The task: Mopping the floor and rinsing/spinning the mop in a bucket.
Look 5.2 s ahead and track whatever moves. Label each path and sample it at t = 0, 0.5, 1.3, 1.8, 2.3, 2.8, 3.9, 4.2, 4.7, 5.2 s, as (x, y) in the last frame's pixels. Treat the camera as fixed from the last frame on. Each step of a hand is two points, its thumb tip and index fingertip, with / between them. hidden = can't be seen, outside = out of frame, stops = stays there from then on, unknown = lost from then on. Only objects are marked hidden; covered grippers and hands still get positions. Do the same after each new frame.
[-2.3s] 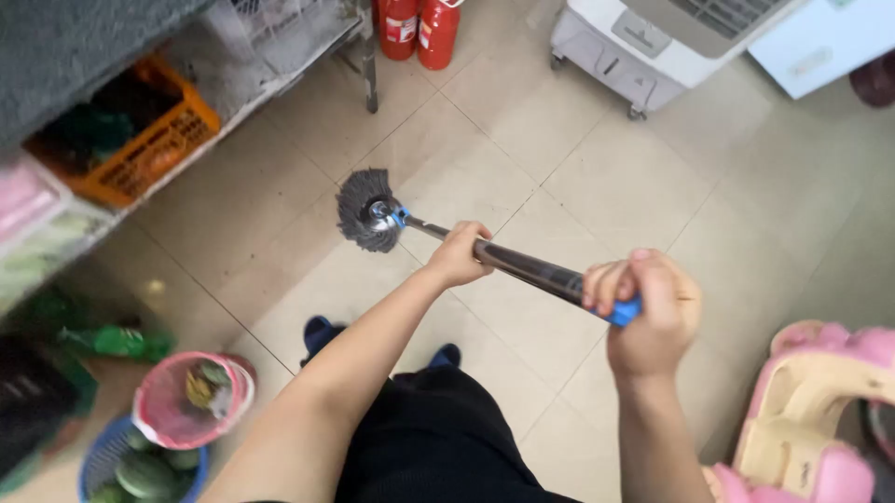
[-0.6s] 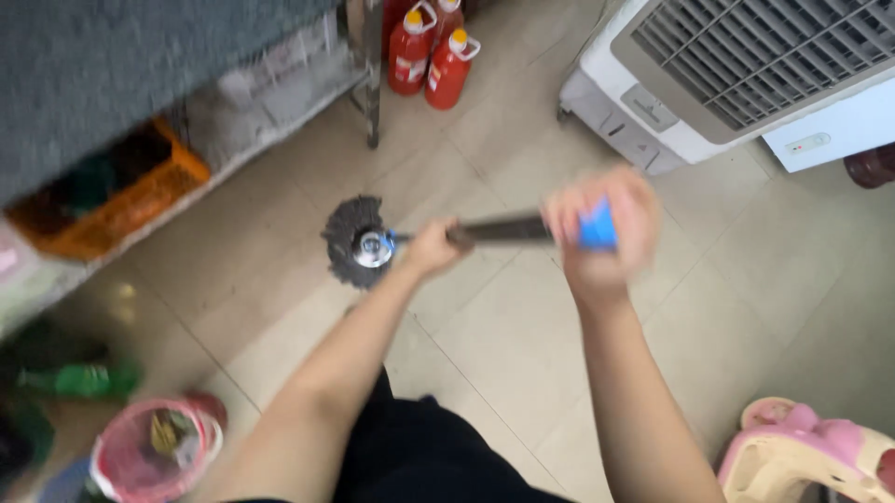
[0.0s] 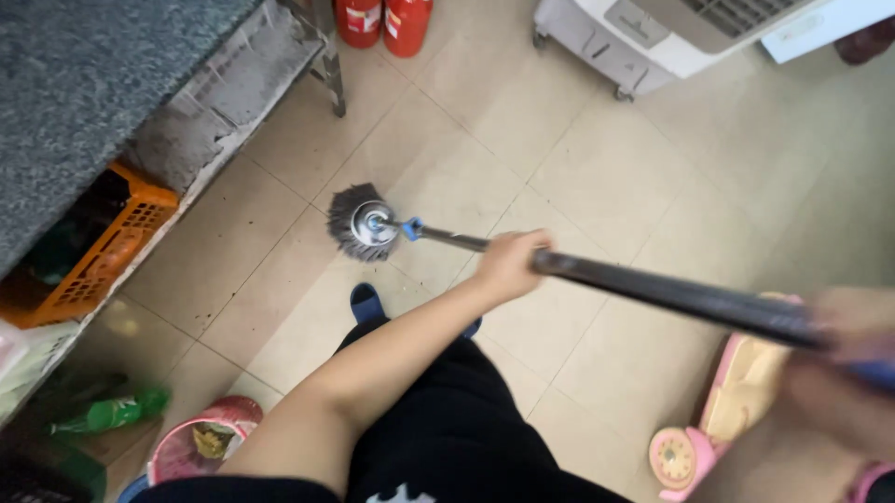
spin mop with steel handle and blue fittings: (468, 243) (680, 290) outside outside outside outside outside outside outside outside
left hand: (545, 262)/(549, 253) (734, 341)/(784, 289) (845, 160)/(848, 159) outside outside outside outside outside outside outside
right hand: (842, 346)/(808, 334) outside/(880, 352) outside outside outside outside outside outside outside outside

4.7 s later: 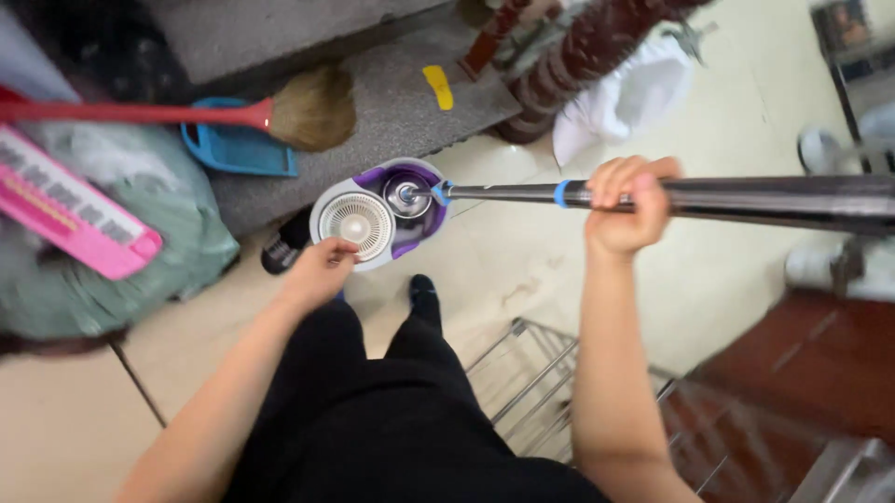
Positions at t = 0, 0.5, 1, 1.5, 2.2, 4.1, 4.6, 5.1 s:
spin mop with steel handle and blue fittings: (496, 193) (538, 170) (542, 201) (511, 194) (506, 191) hidden (497, 232) (458, 264)
left hand: (349, 259)/(353, 252) (435, 274)/(432, 266) (487, 231)/(465, 217) (452, 219)/(440, 210) (421, 196)/(420, 201) (385, 268)/(394, 258) (387, 284)/(395, 277) (384, 270)/(391, 261)
right hand: (648, 181)/(640, 186) (665, 132)/(655, 150) (669, 169)/(670, 189) (651, 181)/(651, 187) (644, 173)/(644, 184) unknown

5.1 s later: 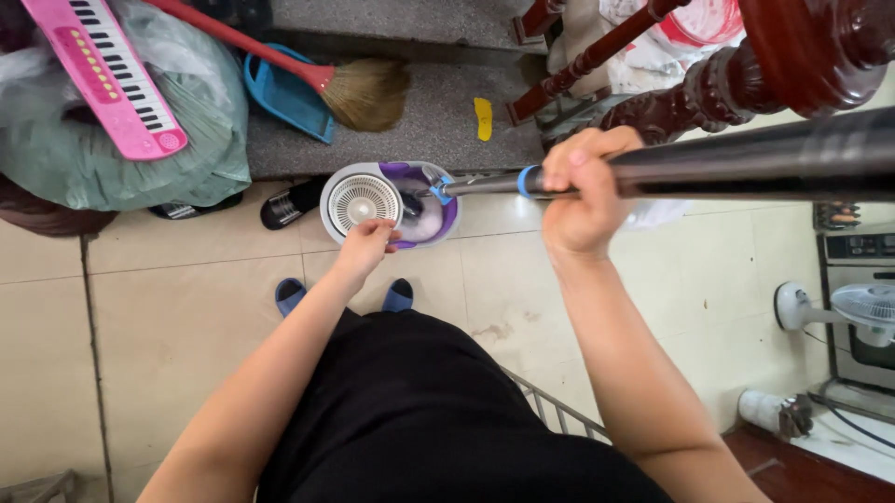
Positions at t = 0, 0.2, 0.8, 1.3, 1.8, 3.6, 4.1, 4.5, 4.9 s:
spin mop with steel handle and blue fittings: (482, 184) (505, 185) (528, 232) (564, 240) (568, 257) hidden (556, 128) (583, 134) (561, 134)
left hand: (387, 228)/(395, 225) (382, 228)/(392, 225) (388, 245)/(394, 243) (333, 232)/(342, 230) (263, 243)/(273, 238) (283, 245)/(285, 243) (310, 238)/(313, 235) (410, 210)/(412, 206) (416, 225)/(416, 222)
right hand: (590, 155)/(599, 160) (703, 133)/(691, 152) (804, 244)/(766, 269) (889, 317)/(823, 318) (854, 333)/(828, 383) unknown

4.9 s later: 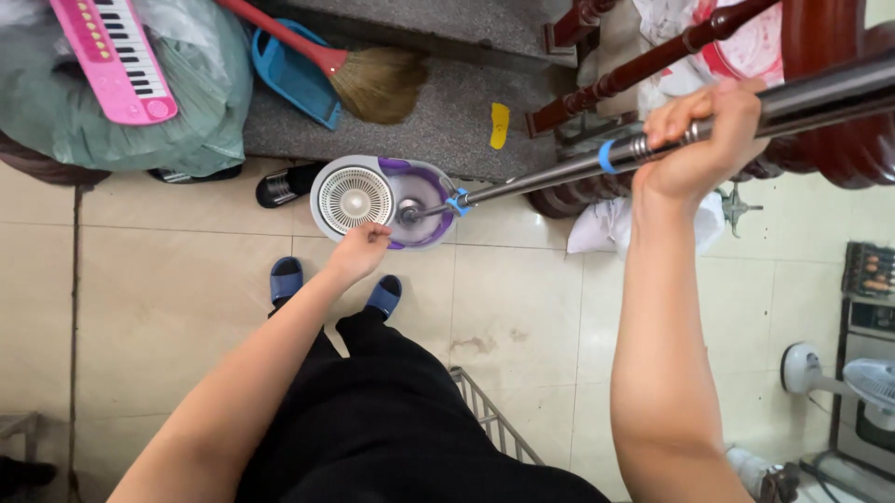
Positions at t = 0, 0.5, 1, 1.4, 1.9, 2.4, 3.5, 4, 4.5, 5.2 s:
spin mop with steel handle and blue fittings: (527, 182) (503, 176) (480, 185) (452, 202) (479, 222) (538, 218) (534, 208) (527, 192) (511, 192) (477, 180)
left hand: (386, 239)/(388, 234) (382, 239)/(385, 235) (375, 243)/(374, 238) (372, 242)/(372, 238) (332, 264)/(334, 256) (331, 253)/(338, 247) (319, 258)/(325, 252) (327, 250)/(332, 246) (342, 251)/(347, 247) (336, 253)/(341, 247)
right hand: (732, 87)/(715, 114) (644, 107)/(638, 122) (561, 147)/(562, 157) (510, 190)/(513, 197) (586, 182)/(583, 192) (894, 180)/(833, 211) (802, 151)/(783, 177) (769, 113)/(741, 148) (721, 112)/(710, 139) (575, 102)/(578, 116)

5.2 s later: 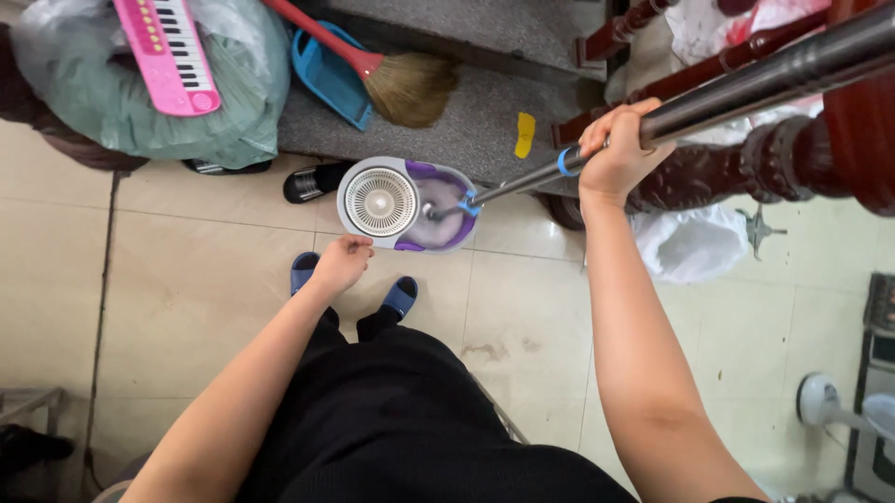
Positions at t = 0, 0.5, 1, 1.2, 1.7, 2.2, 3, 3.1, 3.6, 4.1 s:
spin mop with steel handle and blue fittings: (517, 184) (481, 185) (444, 206) (450, 197) (516, 196) (529, 226) (567, 220) (564, 212) (552, 199) (511, 193)
left hand: (366, 249)/(370, 244) (370, 235)/(373, 229) (340, 244)/(341, 236) (327, 250)/(328, 241) (324, 266)/(329, 256) (343, 265)/(349, 257) (356, 267)/(361, 259) (354, 268)/(358, 261) (350, 272)/(354, 266) (352, 262)/(356, 254)
right hand: (621, 114)/(623, 128) (529, 127)/(533, 135) (449, 172)/(454, 181) (465, 166)/(474, 157) (573, 147)/(574, 163) (576, 189)/(573, 205) (637, 185)/(635, 210) (621, 175)/(621, 201) (595, 161)/(600, 183) (535, 159)/(541, 177)

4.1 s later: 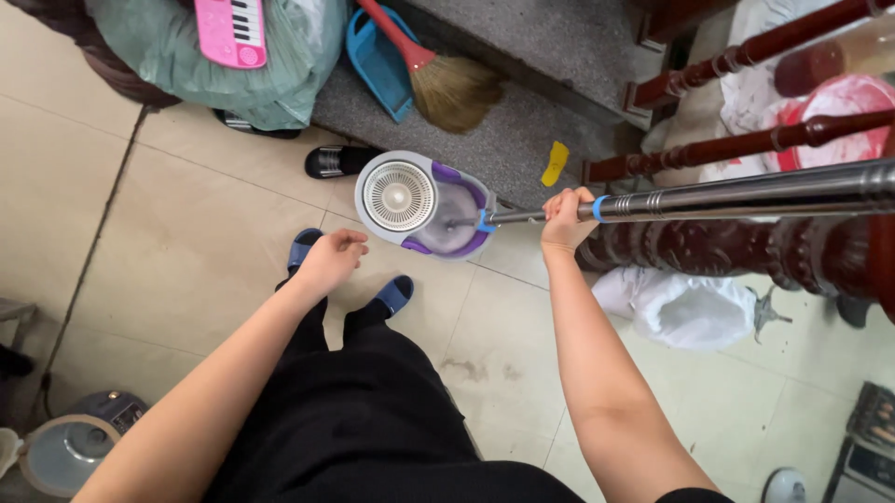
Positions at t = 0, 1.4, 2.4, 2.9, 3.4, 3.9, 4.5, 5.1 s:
spin mop with steel handle and blue fittings: (534, 217) (518, 250) (656, 323) (656, 284) (657, 240) (502, 167) (455, 171) (461, 162)
left hand: (358, 248)/(364, 241) (352, 252)/(357, 244) (336, 237)/(344, 234) (335, 232)/(344, 228) (322, 225)/(331, 220) (298, 238)/(307, 232) (296, 239)/(305, 231) (288, 245)/(296, 237)
right hand: (567, 189)/(569, 208) (552, 237)/(551, 251) (824, 329)/(787, 355) unknown

